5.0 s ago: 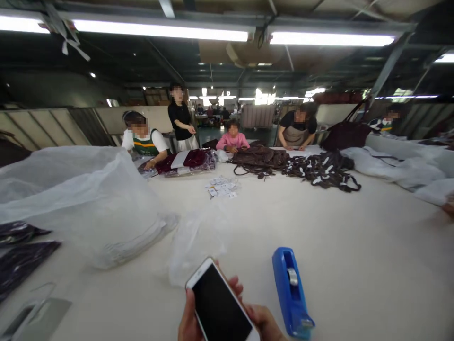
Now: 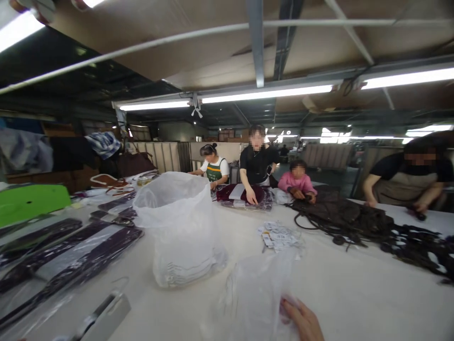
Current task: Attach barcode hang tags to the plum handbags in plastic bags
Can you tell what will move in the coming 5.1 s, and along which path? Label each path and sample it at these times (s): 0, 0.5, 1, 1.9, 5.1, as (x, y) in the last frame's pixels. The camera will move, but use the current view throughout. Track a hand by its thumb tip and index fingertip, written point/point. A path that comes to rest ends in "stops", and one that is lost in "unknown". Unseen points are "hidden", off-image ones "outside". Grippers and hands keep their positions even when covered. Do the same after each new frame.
flat clear printed plastic bag: (254, 297) (259, 301) (266, 305) outside (288, 322)
right hand: (286, 301)/(280, 300) (280, 302)/(274, 305) (277, 309)/(270, 308) outside (221, 255)/(240, 224)

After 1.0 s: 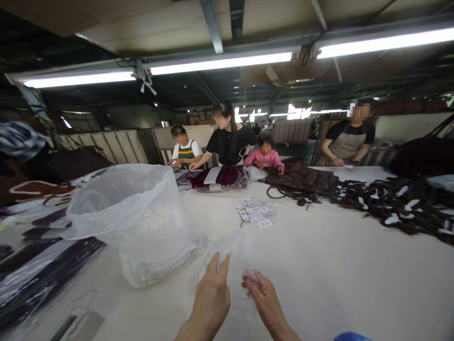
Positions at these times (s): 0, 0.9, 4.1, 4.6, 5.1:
flat clear printed plastic bag: (236, 277) (234, 325) (255, 285) stops
large translucent white plastic bag: (136, 223) (136, 223) (138, 234) (134, 238) (148, 209)
left hand: (216, 286)/(226, 256) (190, 317)/(208, 282) (173, 334)/(179, 279) (157, 271)/(152, 273) (176, 203)/(178, 201)
right hand: (246, 276)/(241, 276) (261, 329)/(252, 312) (187, 245)/(205, 209) (151, 313)/(135, 307) (192, 253)/(214, 217)

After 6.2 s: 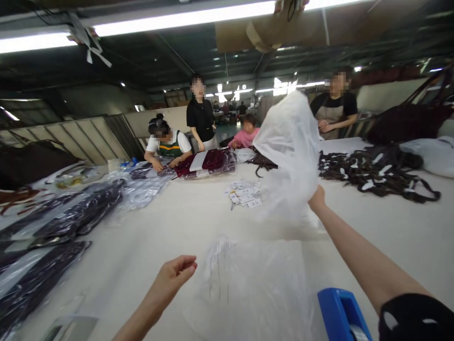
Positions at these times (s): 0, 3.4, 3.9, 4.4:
large translucent white plastic bag: (289, 159) (272, 176) stops
yellow-handled scissors: (233, 200) (233, 200) (218, 206) (200, 214)
left hand: (199, 265)/(199, 260) (180, 257)/(174, 249) stops
right hand: (305, 183)/(302, 183) (226, 209)/(228, 210) unknown

